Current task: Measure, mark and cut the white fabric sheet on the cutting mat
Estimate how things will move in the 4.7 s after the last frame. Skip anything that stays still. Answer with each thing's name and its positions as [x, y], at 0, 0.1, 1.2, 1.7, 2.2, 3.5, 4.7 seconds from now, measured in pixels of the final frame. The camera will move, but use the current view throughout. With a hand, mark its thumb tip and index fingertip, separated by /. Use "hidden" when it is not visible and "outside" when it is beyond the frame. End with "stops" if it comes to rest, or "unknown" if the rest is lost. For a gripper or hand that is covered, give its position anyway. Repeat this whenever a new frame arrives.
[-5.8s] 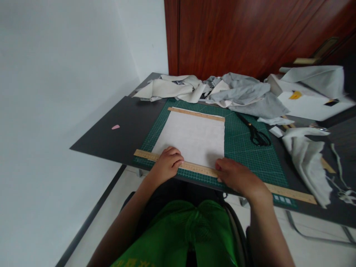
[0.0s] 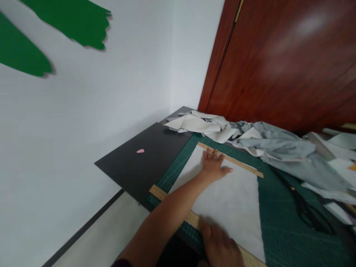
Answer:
short wooden ruler: [229, 159] [229, 158] [227, 154] [228, 154] [228, 153] [225, 152] [222, 151]
left hand: [234, 170]/[223, 155] [234, 169]/[224, 154] [231, 164]/[223, 152] [232, 163]/[224, 151] [232, 163]/[223, 151] [229, 162]/[219, 150] [226, 160]/[216, 148]

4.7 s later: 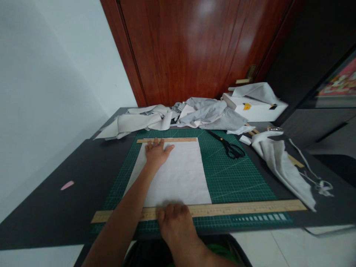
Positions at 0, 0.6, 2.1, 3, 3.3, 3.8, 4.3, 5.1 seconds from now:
short wooden ruler: [167, 140] [168, 141] [166, 149] [181, 163] [189, 183] [193, 179] [192, 180] [195, 171]
left hand: [172, 146]/[162, 140] [172, 147]/[163, 140] [168, 150]/[168, 150] [189, 155]/[181, 137] [199, 170]/[196, 164] [201, 178]/[197, 167] [194, 179]/[192, 164] [203, 182]/[197, 165]

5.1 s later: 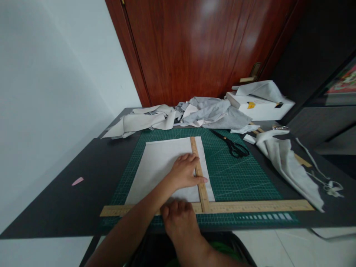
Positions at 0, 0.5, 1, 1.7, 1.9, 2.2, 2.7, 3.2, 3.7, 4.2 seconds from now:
short wooden ruler: [198, 169] [200, 164] [202, 164] stops
left hand: [207, 180]/[201, 163] [205, 171]/[202, 155] [208, 173]/[203, 155] [211, 174]/[204, 155] [211, 177]/[204, 155] unknown

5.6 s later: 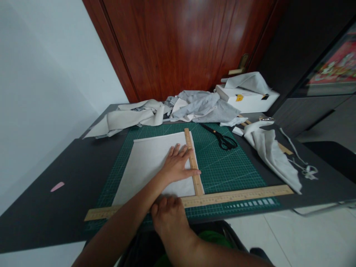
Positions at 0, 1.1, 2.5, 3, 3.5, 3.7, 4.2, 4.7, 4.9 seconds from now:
short wooden ruler: [192, 159] hidden [194, 163] [194, 163] [194, 163] [194, 163] [195, 163] [190, 163] [184, 162]
right hand: [160, 211]/[158, 212] [162, 211]/[159, 212] [164, 208]/[161, 213] [167, 210]/[163, 213] [174, 215]/[164, 212] [176, 215]/[164, 212] [171, 212]/[167, 211] stops

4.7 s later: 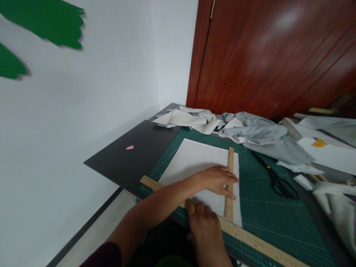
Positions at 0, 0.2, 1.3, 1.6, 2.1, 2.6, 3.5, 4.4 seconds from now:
short wooden ruler: [230, 182] [223, 177] [202, 165] [202, 165] [201, 164] [198, 157] stops
left hand: [234, 198]/[238, 187] [231, 197]/[226, 185] [198, 178]/[207, 174] [193, 175]/[203, 173] [195, 176]/[204, 171] [194, 167]/[197, 161] [193, 165]/[187, 160] [193, 165]/[188, 161]
right hand: [195, 216]/[193, 211] [195, 214]/[192, 211] [194, 211]/[191, 209] [198, 222]/[193, 211] [200, 232]/[193, 213] [199, 222]/[193, 210] [199, 222]/[193, 210] [198, 218]/[192, 208]

